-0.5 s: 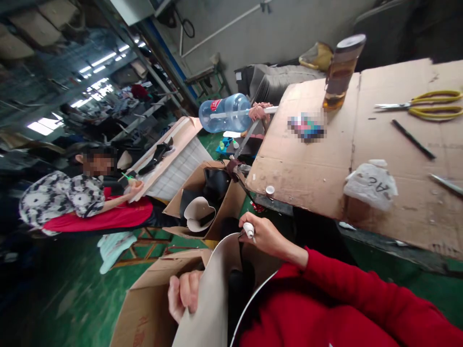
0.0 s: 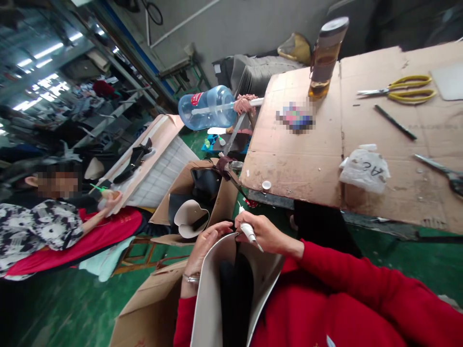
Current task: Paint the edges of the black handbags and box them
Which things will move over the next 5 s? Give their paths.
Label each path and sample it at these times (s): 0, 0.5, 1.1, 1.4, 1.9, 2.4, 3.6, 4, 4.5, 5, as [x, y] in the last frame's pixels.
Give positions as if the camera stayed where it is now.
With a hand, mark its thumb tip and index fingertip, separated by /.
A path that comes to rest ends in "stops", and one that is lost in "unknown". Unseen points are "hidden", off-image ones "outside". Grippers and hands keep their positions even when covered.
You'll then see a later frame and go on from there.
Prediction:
black handbag with beige lining: [233, 291] [236, 283] [240, 273] [242, 270] [257, 252] [264, 246] [273, 240] [273, 242] [274, 243] [278, 245]
white edge paint applicator: [247, 230] [243, 221] [249, 217] [251, 216] [286, 196] [296, 180] [301, 176] stops
left hand: [220, 228]/[230, 223] [233, 241]/[234, 226] [242, 232]/[240, 221] [240, 227]/[241, 228] [252, 217]/[250, 221] [265, 208]/[263, 210] [275, 202]/[272, 205] [277, 204]/[274, 206] [277, 205]/[275, 208] [276, 207]/[275, 211]
right hand: [236, 240]/[237, 231] [232, 229]/[234, 220] [235, 226]/[239, 215] [239, 221]/[241, 216] [267, 198]/[261, 185] [279, 184]/[282, 185] [288, 178]/[289, 186] [286, 181]/[289, 189] [284, 183]/[288, 192] [288, 180]/[292, 190]

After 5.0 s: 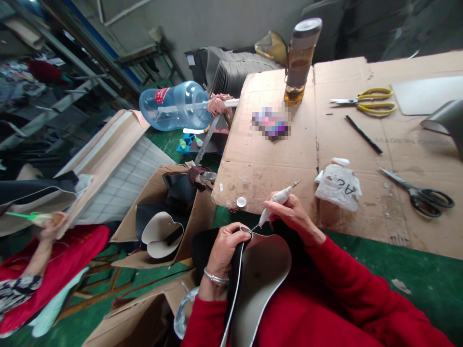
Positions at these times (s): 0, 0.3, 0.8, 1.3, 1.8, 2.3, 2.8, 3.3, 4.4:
black handbag with beige lining: [252, 287] [244, 286] [241, 284] [238, 284] [240, 283] [235, 289] [231, 297] [232, 298] [206, 321]
white edge paint applicator: [276, 200] [279, 197] [272, 202] [269, 202] [273, 199] [266, 209] [255, 214] [245, 206] [207, 246]
left hand: [251, 235]/[250, 239] [241, 232]/[240, 228] [237, 227]/[234, 224] [234, 227]/[230, 223] [234, 224]/[228, 217] [225, 230]/[220, 220] [221, 233]/[217, 225] [223, 232]/[219, 225] [183, 255]/[178, 249]
right hand: [263, 204]/[268, 213] [264, 199]/[265, 202] [256, 207]/[257, 204] [253, 208]/[254, 206] [256, 204]/[257, 202] [251, 215]/[251, 217] [239, 220]/[243, 224] [230, 214]/[238, 221] [192, 257]/[192, 249]

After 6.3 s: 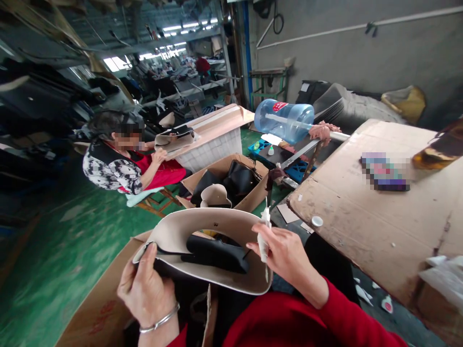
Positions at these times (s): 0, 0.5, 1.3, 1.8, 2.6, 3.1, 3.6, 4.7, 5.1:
black handbag with beige lining: [210, 253] [214, 259] [217, 256] [212, 261] [219, 258] [218, 267] [241, 282] [267, 275] [269, 290]
white edge paint applicator: [264, 238] [260, 248] [274, 239] [274, 241] [278, 240] [301, 204] [279, 230] [280, 219] [279, 223]
left hand: [164, 249]/[153, 243] [164, 247]/[159, 246] [162, 258]/[156, 257] [144, 278]/[154, 266] [169, 212]/[174, 221] unknown
right hand: [250, 244]/[254, 232] [251, 253]/[250, 246] [257, 243]/[266, 231] [256, 246]/[264, 237] [260, 242]/[267, 237] [279, 212]/[287, 200] [264, 237]/[272, 231] [265, 224]/[270, 220] [266, 225]/[270, 225]

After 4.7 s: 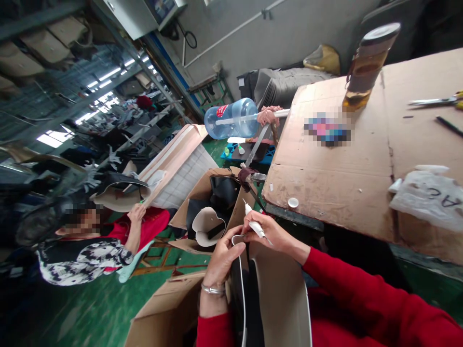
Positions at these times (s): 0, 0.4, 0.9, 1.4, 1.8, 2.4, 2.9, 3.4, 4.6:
black handbag with beige lining: [264, 294] [274, 308] [281, 296] [300, 277] [301, 275] [305, 269] [306, 276] [307, 276] [299, 274]
white edge paint applicator: [255, 226] [257, 229] [316, 212] [328, 197] [329, 198] [335, 195] [331, 201] [328, 203] [327, 198]
left hand: [245, 244]/[245, 226] [252, 244]/[252, 239] [259, 237]/[259, 236] [289, 226]/[285, 225] [293, 227]/[291, 226] [297, 223]/[293, 223] [299, 227]/[298, 226] [301, 228]/[301, 227] [285, 220]/[280, 215]
right hand: [242, 239]/[247, 231] [245, 239]/[250, 236] [297, 215]/[289, 197] [311, 198]/[312, 200] [313, 197]/[314, 202] [318, 193]/[317, 200] [318, 203]/[317, 213] [313, 206]/[315, 217] [312, 199]/[312, 204]

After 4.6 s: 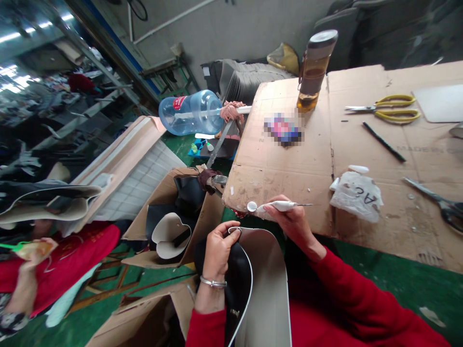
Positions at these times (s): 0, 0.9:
right hand: [266, 207]/[268, 211] [267, 216]/[268, 222]

